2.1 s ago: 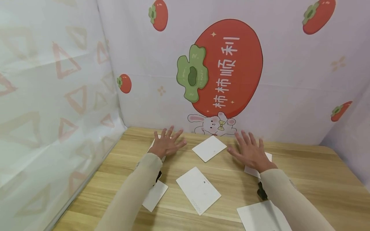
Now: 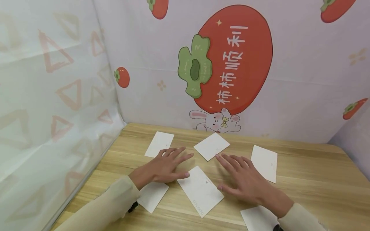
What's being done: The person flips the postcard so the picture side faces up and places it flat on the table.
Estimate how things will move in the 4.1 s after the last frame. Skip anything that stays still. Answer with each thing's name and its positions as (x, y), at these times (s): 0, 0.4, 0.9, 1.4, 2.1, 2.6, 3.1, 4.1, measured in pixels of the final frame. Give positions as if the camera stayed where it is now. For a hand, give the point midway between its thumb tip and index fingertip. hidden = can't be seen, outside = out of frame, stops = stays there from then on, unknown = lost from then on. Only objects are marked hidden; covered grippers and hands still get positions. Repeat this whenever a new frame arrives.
green postcard with white back: (201, 191) (201, 191) (201, 191) (200, 190) (200, 190) (201, 190) (200, 186) (201, 178)
left hand: (191, 165) (190, 171) (189, 180) (190, 182) (192, 181) (187, 178) (181, 174) (182, 167)
right hand: (218, 172) (213, 180) (207, 191) (205, 192) (206, 191) (209, 191) (213, 190) (219, 185)

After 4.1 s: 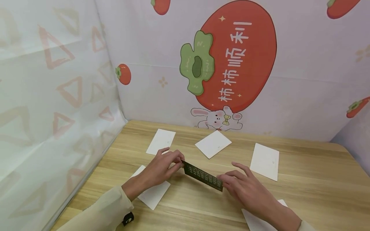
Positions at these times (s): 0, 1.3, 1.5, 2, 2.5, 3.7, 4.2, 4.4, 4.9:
left hand: (184, 165) (188, 167) (189, 168) (189, 171) (190, 176) unknown
right hand: (221, 183) (221, 178) (220, 179) (219, 181) (219, 182) (221, 185) (227, 176) (229, 171) (233, 160)

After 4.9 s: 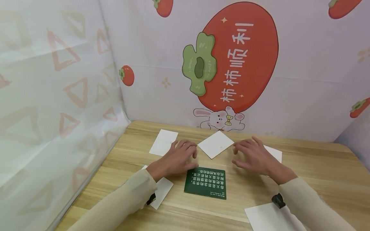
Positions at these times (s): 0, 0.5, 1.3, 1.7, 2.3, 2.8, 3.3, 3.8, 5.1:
left hand: (196, 163) (199, 157) (205, 154) (206, 154) (206, 154) (206, 151) (206, 149) (206, 149) (200, 152)
right hand: (235, 160) (233, 151) (227, 148) (226, 148) (226, 148) (228, 147) (230, 145) stops

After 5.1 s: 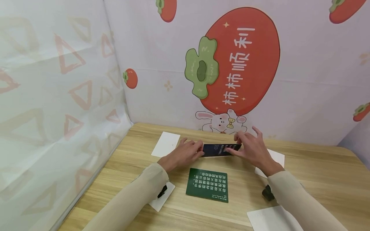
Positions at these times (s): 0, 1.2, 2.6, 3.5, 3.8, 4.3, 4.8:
blue postcard with white back: (220, 150) (218, 150) (217, 154) stops
left hand: (203, 154) (200, 153) (204, 155) (203, 157) (203, 158) (200, 157) (190, 155)
right hand: (232, 146) (227, 153) (227, 156) (226, 159) (226, 160) (224, 157) (219, 156)

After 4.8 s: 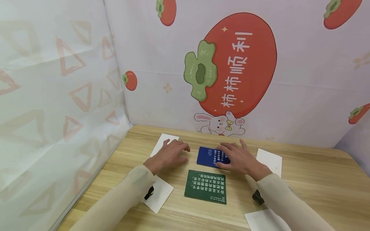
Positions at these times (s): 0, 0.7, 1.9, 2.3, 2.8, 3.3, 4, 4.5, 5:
left hand: (189, 156) (175, 153) (163, 142) (164, 139) (162, 139) (162, 140) (162, 138) (161, 138) (157, 137)
right hand: (217, 157) (202, 155) (175, 156) (168, 156) (164, 156) (165, 156) stops

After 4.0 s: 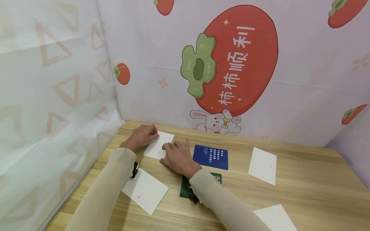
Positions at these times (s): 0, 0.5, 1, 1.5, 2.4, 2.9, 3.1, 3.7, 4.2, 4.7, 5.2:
teal-green postcard with white back: (159, 145) (158, 146) (158, 146) (159, 147) (157, 143) (160, 133) (162, 132) (165, 132) (165, 134) (166, 146) (166, 147)
left hand: (156, 135) (155, 136) (151, 135) (153, 136) (151, 136) (153, 136) (155, 137) (156, 137) (154, 126) (157, 131) (158, 142)
right hand: (161, 155) (162, 155) (162, 155) (163, 158) (165, 152) (167, 139) (170, 137) (174, 136) (171, 141) (167, 153) (168, 159)

